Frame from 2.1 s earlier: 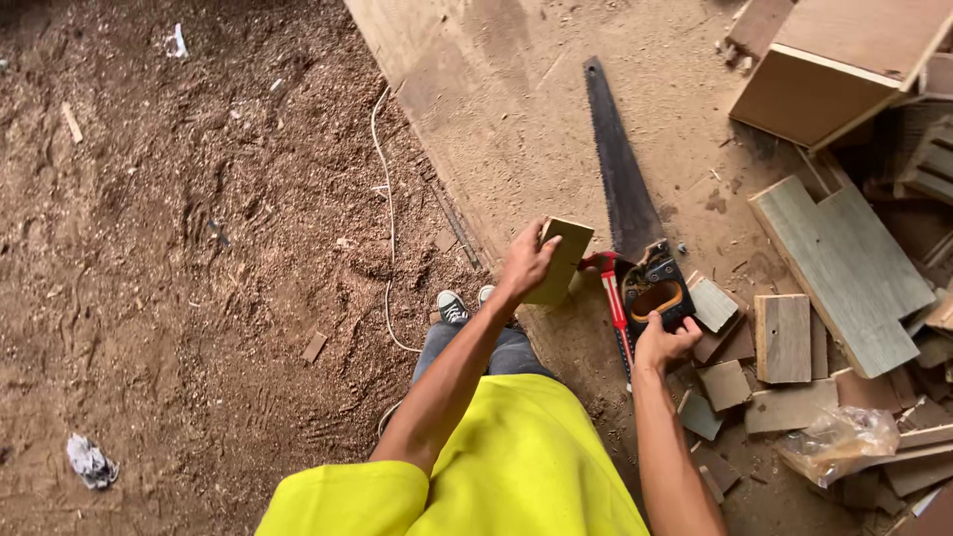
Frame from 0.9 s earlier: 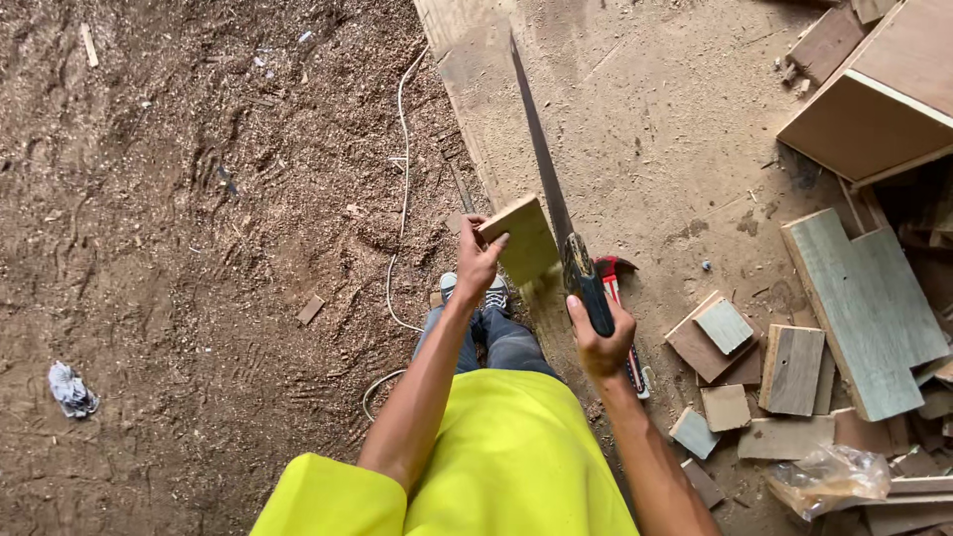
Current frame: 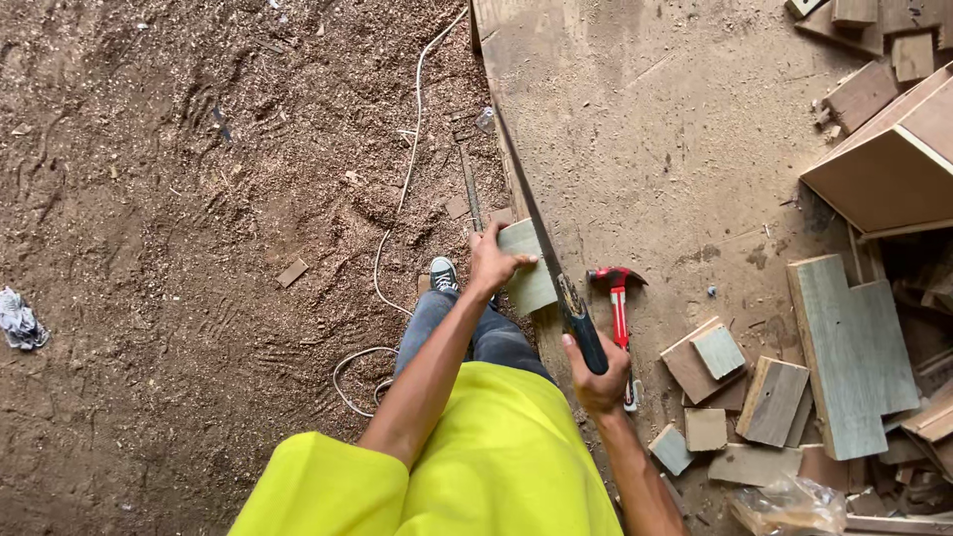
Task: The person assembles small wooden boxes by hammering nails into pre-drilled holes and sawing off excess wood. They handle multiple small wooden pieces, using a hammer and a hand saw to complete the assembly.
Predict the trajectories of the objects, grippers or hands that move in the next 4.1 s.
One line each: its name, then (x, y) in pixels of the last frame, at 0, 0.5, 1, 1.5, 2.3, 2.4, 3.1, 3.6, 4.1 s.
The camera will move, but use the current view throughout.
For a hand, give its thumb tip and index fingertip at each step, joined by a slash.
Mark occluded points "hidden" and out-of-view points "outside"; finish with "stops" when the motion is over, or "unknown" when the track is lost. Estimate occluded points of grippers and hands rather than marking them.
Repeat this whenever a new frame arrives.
hand saw with black handle: (545, 246) (526, 242) (546, 290) (522, 257) (543, 279) (554, 314) (535, 289) (494, 222) (576, 346)
left hand: (535, 259)/(504, 224) (529, 265)/(502, 217) (533, 269)/(505, 222) (528, 273)/(502, 227) (535, 273)/(509, 230) (535, 273)/(508, 231) (529, 277)/(503, 233) (525, 270)/(503, 230) (535, 271)/(505, 231)
right hand: (568, 333)/(570, 343) (550, 328)/(556, 339) (567, 376)/(569, 385) (541, 321)/(550, 337) (561, 361)/(569, 370) (581, 404)/(588, 413) (560, 377)/(570, 388) (515, 304)/(528, 316) (602, 439)/(612, 443)

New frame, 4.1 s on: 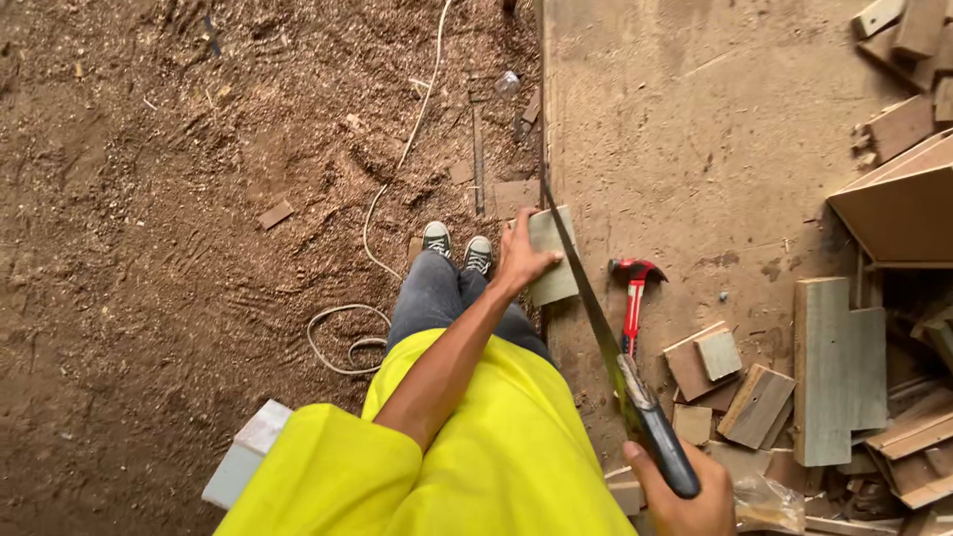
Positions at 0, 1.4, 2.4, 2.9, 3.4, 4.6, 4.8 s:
hand saw with black handle: (608, 342) (594, 324) (560, 265) (553, 212) (572, 240) (604, 321) (560, 213)
right hand: (628, 438)/(635, 442) (600, 391)/(612, 402) (584, 326)/(594, 339) (556, 271)/(573, 280) (589, 291)/(599, 300) (616, 383)/(626, 400) (562, 283)/(576, 285)

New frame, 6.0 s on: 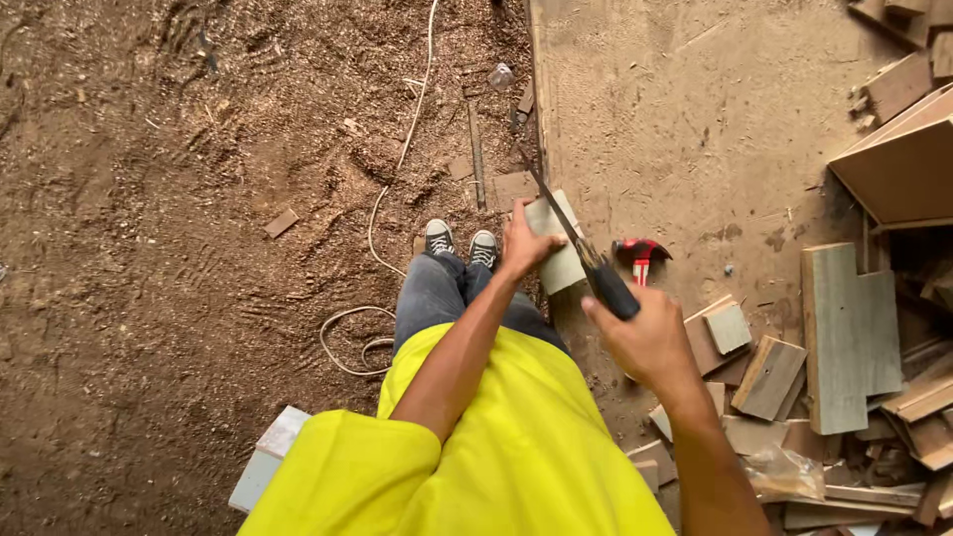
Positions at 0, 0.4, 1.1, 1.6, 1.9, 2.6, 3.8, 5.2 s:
hand saw with black handle: (576, 243) (638, 328) (612, 302) (577, 214) (621, 223) (629, 230) (587, 244) (571, 231)
left hand: (564, 243)/(529, 204) (560, 242)/(529, 204) (565, 253)/(535, 209) (560, 248)/(528, 204) (530, 209)/(532, 206) (547, 242)/(520, 222) (563, 255)/(518, 231) (559, 252)/(514, 234)
right hand: (591, 305)/(610, 317) (672, 415)/(679, 426) (636, 398)/(650, 409) (594, 285)/(602, 300) (646, 313)/(655, 333) (648, 321)/(650, 334) (608, 323)/(618, 350) (580, 291)/(592, 305)

